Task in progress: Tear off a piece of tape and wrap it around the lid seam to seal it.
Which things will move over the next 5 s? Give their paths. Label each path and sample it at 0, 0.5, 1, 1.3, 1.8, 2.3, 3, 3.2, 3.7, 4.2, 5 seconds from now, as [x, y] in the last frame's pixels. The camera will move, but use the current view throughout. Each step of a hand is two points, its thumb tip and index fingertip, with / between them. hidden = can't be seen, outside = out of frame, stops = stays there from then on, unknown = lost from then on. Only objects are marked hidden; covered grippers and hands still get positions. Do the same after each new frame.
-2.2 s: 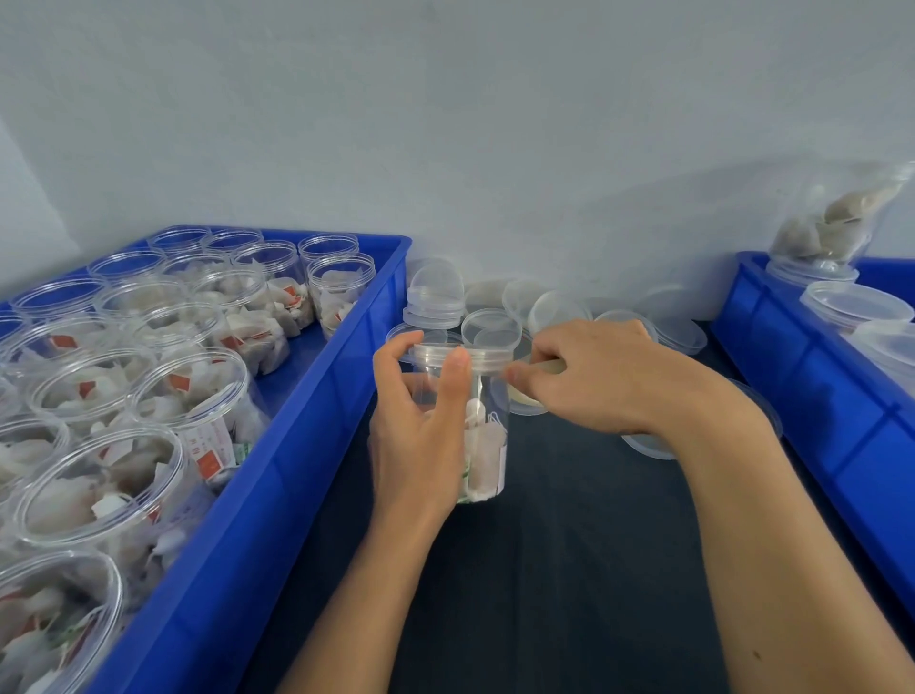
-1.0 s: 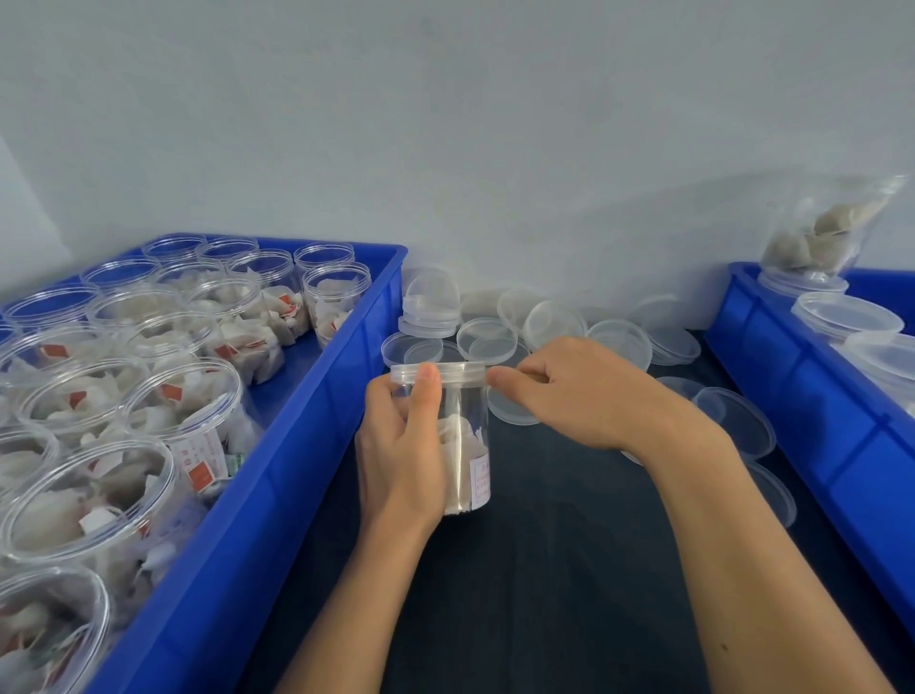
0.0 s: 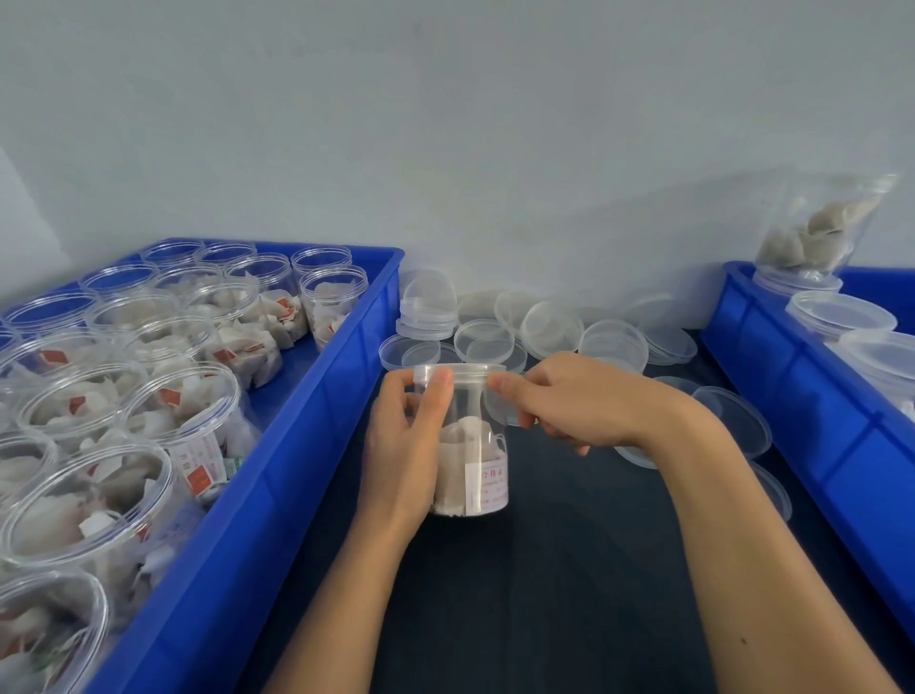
left hand: [444, 368]/[446, 378] [456, 362]/[421, 366] [435, 363]/[418, 370] [441, 364]/[423, 363] [492, 391]/[442, 375] [465, 376]/[442, 366] [451, 370]/[452, 381] [456, 373]/[461, 386] [462, 380]/[447, 383] [471, 377]/[446, 368] [457, 375]/[454, 384]
right hand: [489, 371]/[528, 425] [469, 379]/[531, 419] [482, 377]/[540, 399] [482, 377]/[547, 406] [499, 402]/[542, 438] [498, 387]/[514, 428] [501, 375]/[527, 417] [501, 377]/[529, 420] [501, 380]/[566, 409] [488, 380]/[550, 411] [500, 381]/[524, 422]

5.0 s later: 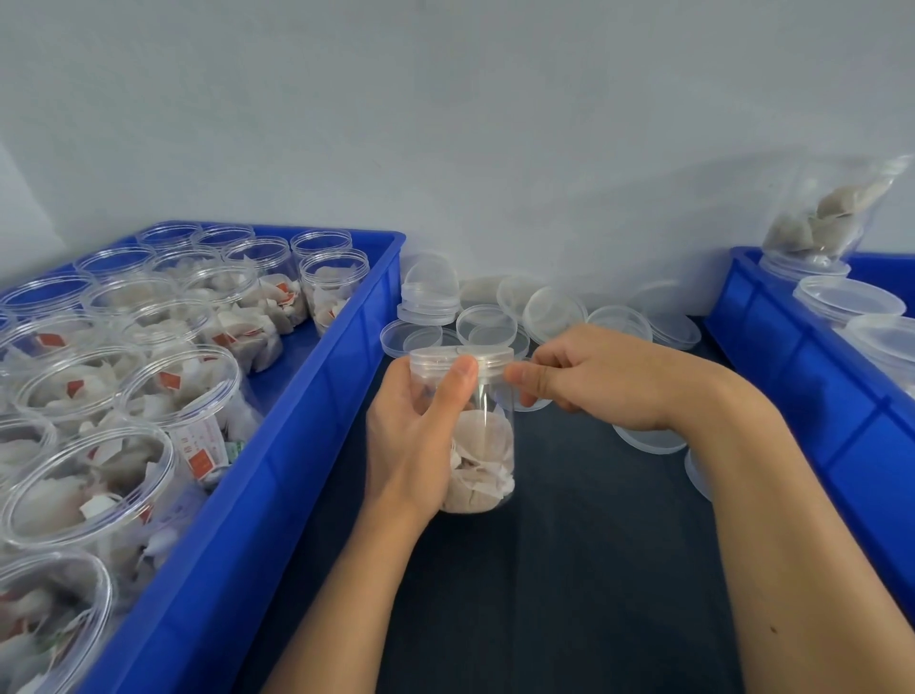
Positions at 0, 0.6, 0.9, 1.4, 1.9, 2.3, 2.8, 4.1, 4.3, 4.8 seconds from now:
left hand: [462, 357]/[458, 368] [499, 374]/[474, 354] [470, 358]/[455, 353] [456, 363]/[461, 369] [463, 365]/[448, 362] [496, 373]/[451, 363] [462, 361]/[419, 325] [490, 379]/[458, 354] [493, 391]/[444, 359] [467, 385]/[442, 371]
right hand: [505, 364]/[529, 406] [497, 376]/[571, 398] [509, 358]/[529, 403] [500, 363]/[522, 408] [503, 364]/[545, 411] [503, 368]/[563, 410] [507, 364]/[537, 397] [506, 377]/[566, 415] [520, 385]/[571, 413] [508, 375]/[540, 413]

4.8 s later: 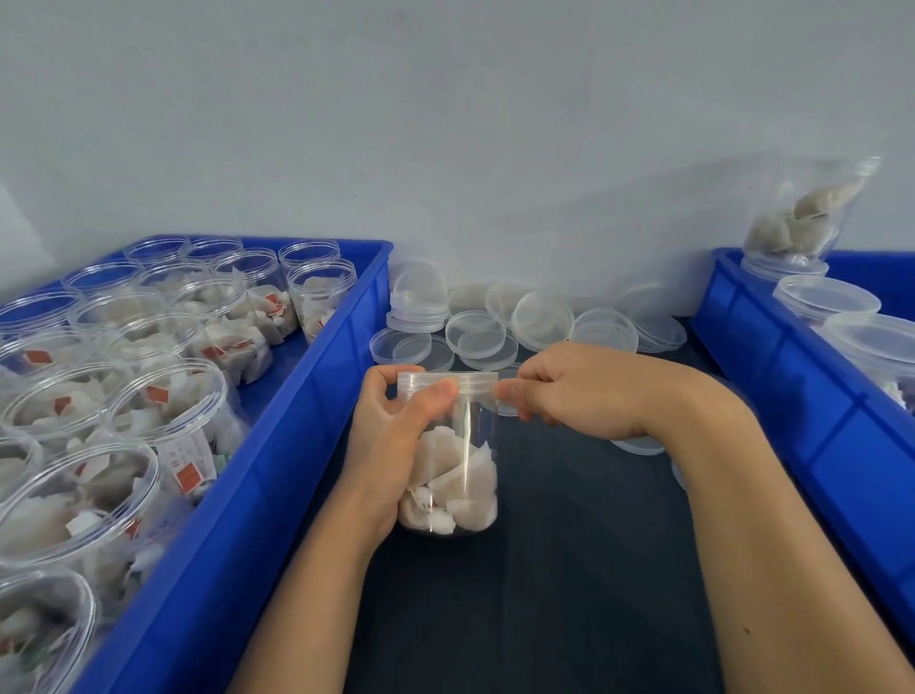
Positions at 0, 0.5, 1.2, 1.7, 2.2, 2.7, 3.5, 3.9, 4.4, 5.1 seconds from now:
left hand: [450, 392]/[428, 378] [453, 381]/[458, 398] [441, 356]/[433, 365] [472, 379]/[443, 367] [446, 373]/[430, 350] [420, 365]/[435, 364] [432, 370]/[429, 348] [405, 364]/[434, 363] [469, 378]/[424, 356] [476, 386]/[436, 376]
right hand: [492, 381]/[526, 418] [487, 388]/[535, 431] [480, 370]/[513, 410] [479, 380]/[542, 416] [481, 372]/[514, 421] [478, 376]/[518, 415] [479, 383]/[531, 415] [485, 386]/[521, 413] [479, 377]/[530, 441] [473, 374]/[525, 430]

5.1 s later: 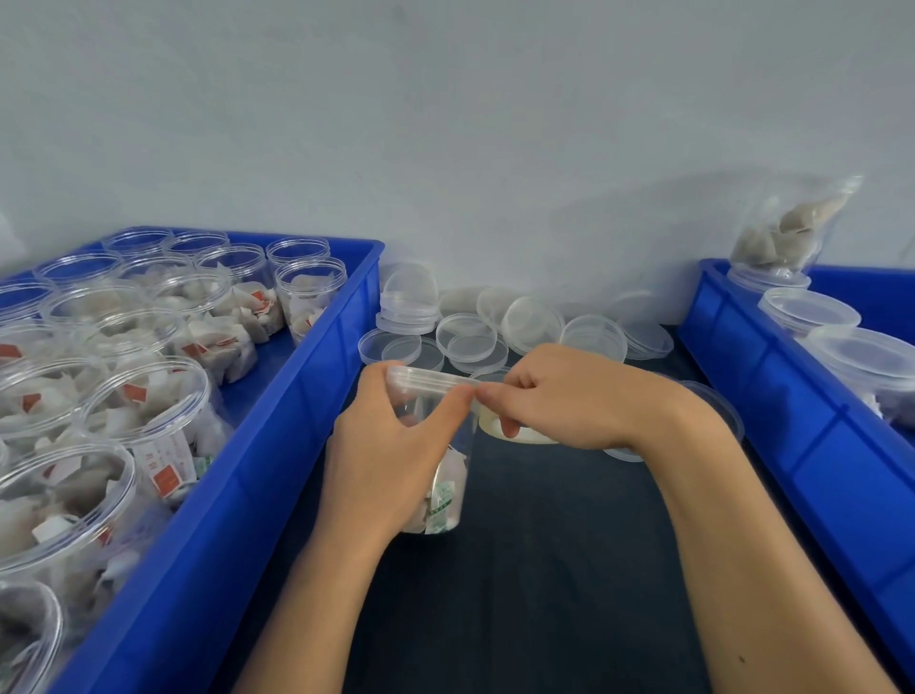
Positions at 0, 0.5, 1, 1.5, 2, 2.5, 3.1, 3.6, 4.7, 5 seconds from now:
clear plastic cup of tea bags: [429, 451] [462, 441] [466, 440] [469, 441] [476, 454] [487, 475] [386, 444] [465, 468] [488, 488] [497, 485]
roll of clear tape: [532, 415] [550, 421] [568, 427] [578, 429] [588, 436] [588, 431] [725, 390] [558, 464] [574, 458] [574, 458]
left hand: [469, 391]/[428, 380] [533, 437]/[451, 369] [528, 424]/[451, 353] [531, 428]/[461, 349] [533, 435]/[467, 367] [496, 413]/[493, 410] [357, 394]/[454, 388] [459, 398]/[504, 419] [509, 424]/[487, 382] [506, 421]/[487, 382]
right hand: [466, 379]/[517, 436] [523, 436]/[543, 490] [531, 429]/[563, 481] [536, 437]/[585, 484] [550, 443]/[597, 491] [566, 442]/[624, 483] [750, 391]/[795, 453] [520, 456]/[582, 515] [533, 424]/[526, 397] [533, 424]/[526, 396]

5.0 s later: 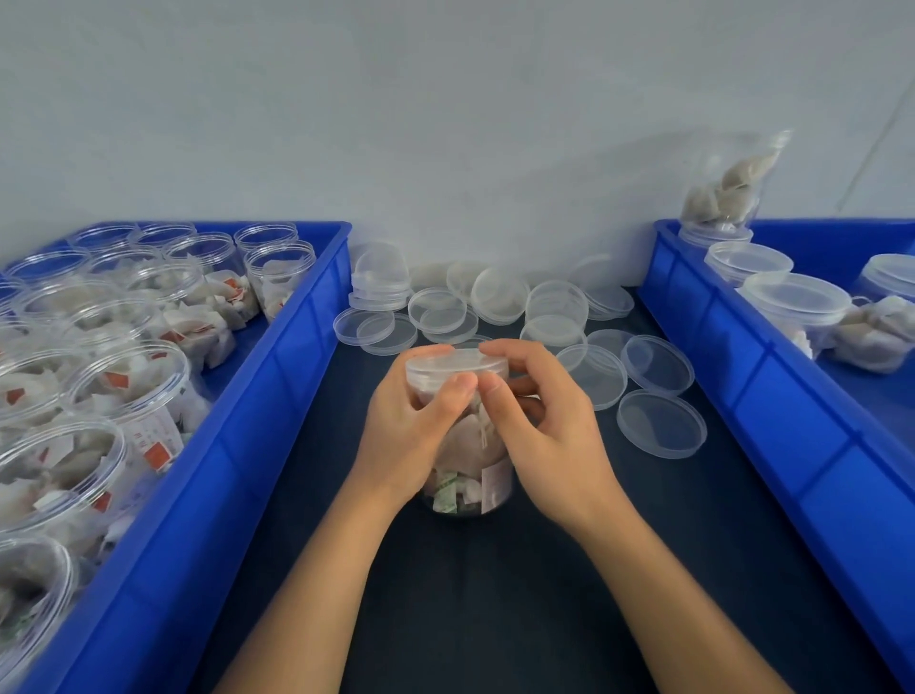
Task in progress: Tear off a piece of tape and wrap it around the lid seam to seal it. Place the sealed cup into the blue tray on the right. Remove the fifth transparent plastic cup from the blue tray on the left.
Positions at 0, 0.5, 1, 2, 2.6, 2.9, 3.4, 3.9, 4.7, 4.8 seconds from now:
clear plastic cup of tea bags: [462, 432] [481, 425] [626, 239] [758, 215] stops
clear plastic cup of tea bags: [282, 280] [282, 280] [282, 280] [282, 280] [282, 280] [282, 280] [277, 293] [261, 244] [414, 365] [419, 363]
left hand: [464, 374]/[451, 344] [493, 387]/[460, 343] [647, 291]/[598, 251] [731, 251]/[712, 223] [401, 389]/[399, 373] [369, 369]/[369, 346] [346, 329]/[298, 277] [349, 333]/[283, 292] [440, 366]/[390, 321] [461, 368]/[393, 319]
right hand: [488, 375]/[483, 350] [465, 385]/[485, 350] [580, 195]/[617, 154] [738, 137]/[800, 102] [472, 378]/[483, 374] [437, 353]/[450, 356] [286, 286]/[279, 274] [294, 226]/[274, 218] [397, 353]/[394, 349] [429, 313]/[424, 318]

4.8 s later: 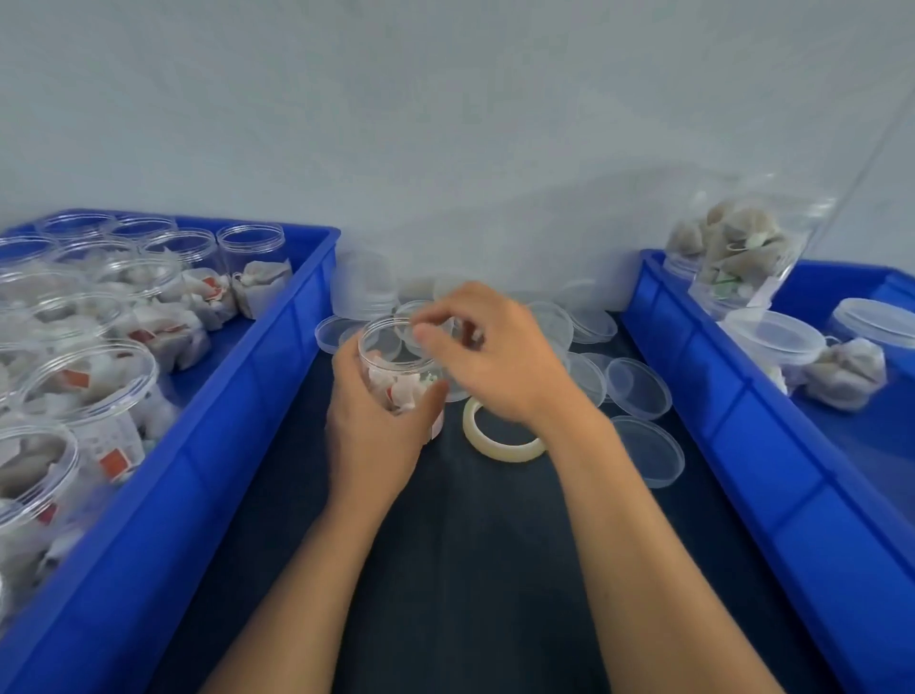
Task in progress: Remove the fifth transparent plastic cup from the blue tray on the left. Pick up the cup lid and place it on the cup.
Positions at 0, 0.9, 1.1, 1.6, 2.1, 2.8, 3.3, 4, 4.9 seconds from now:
clear plastic cup of tea bags: [403, 378] [422, 376] [424, 382] [422, 389] [418, 391] [443, 394] [448, 392] [455, 393] [409, 375]
translucent round cup lid: [543, 326] [537, 329] [513, 292] [435, 312] [418, 330] [460, 347] [467, 351] [475, 356] [410, 332]
left hand: [446, 386]/[379, 333] [469, 399]/[380, 326] [461, 392]/[382, 326] [456, 386]/[389, 322] [449, 375]/[380, 317] [480, 391]/[426, 330] [477, 393]/[422, 332] [485, 403]/[431, 335] [442, 375]/[371, 337]
right hand: [417, 329]/[412, 334] [512, 338]/[514, 306] [491, 291]/[509, 266] [438, 325]/[471, 290] [430, 350]/[427, 322] [456, 336]/[450, 326] [466, 341]/[455, 333] [465, 358]/[445, 301] [474, 463]/[502, 446]

